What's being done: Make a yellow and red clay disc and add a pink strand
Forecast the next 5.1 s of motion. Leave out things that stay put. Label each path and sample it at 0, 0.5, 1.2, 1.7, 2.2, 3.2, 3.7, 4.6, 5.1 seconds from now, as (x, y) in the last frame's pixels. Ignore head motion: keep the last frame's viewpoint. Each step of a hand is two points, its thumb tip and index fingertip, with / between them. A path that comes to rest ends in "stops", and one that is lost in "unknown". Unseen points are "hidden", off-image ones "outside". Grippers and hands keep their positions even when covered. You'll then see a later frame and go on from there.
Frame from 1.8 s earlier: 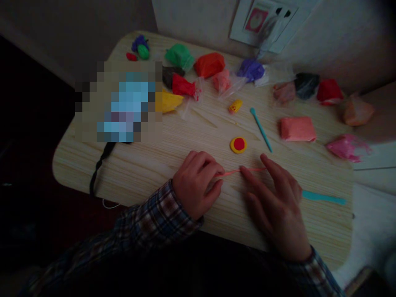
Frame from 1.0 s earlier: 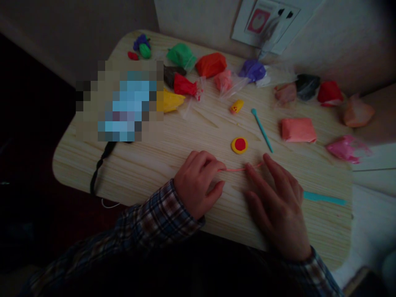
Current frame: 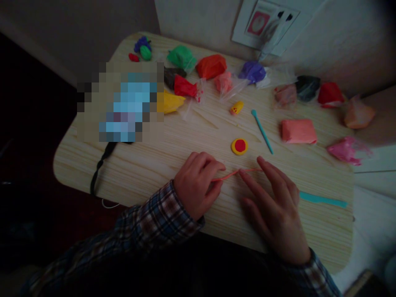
left hand: (218, 178)/(224, 170) (219, 178)/(224, 171) (217, 175)/(221, 175) (217, 174)/(220, 176) stops
right hand: (242, 197)/(240, 174) (241, 196)/(235, 176) (239, 196)/(234, 175) (236, 195)/(231, 174) (236, 196)/(231, 173) (232, 197)/(227, 174) (239, 196)/(233, 174) (240, 194)/(237, 170) (247, 192)/(242, 171)

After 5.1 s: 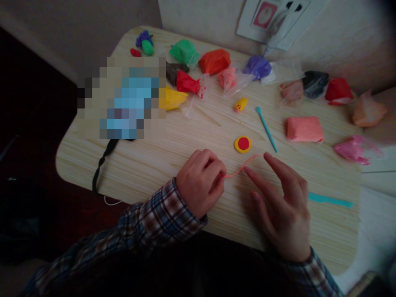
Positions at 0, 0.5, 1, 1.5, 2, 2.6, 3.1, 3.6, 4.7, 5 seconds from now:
left hand: (218, 174)/(223, 177) (223, 177)/(226, 166) (221, 175)/(224, 170) (220, 174)/(224, 172) (221, 174)/(223, 174) (220, 174)/(224, 172) (220, 174)/(224, 172) (220, 172)/(222, 173) (238, 189)/(238, 195) (239, 190)/(238, 194)
right hand: (250, 191)/(245, 169) (244, 191)/(239, 169) (247, 189)/(242, 169) (249, 190)/(246, 167) (249, 182)/(252, 157) (255, 177)/(258, 154) (257, 176)/(259, 154) (259, 176)/(269, 150) (248, 174)/(238, 178) (244, 164)/(236, 169)

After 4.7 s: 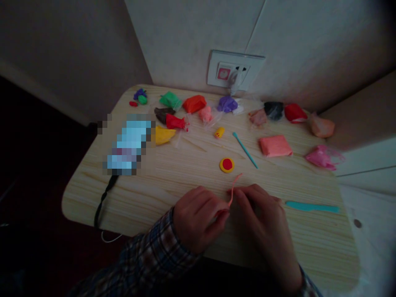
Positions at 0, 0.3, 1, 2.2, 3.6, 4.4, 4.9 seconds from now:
thin pink clay strand: (232, 194) (231, 192) (226, 176) stops
left hand: (226, 209)/(227, 215) (226, 209)/(227, 213) (225, 201)/(225, 203) (224, 201)/(225, 206) stops
right hand: (235, 193)/(229, 197) (230, 184)/(225, 189) (225, 174)/(224, 180) (230, 167)/(231, 178) (228, 160)/(230, 168) (231, 158)/(233, 166) (230, 160)/(233, 166)

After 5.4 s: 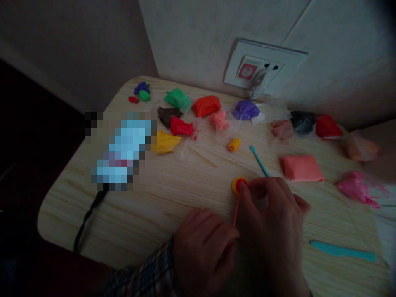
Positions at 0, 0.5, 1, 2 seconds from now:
right hand: (242, 183)/(247, 190) (246, 183)/(245, 177) (248, 189)/(243, 182) (257, 203)/(245, 189)

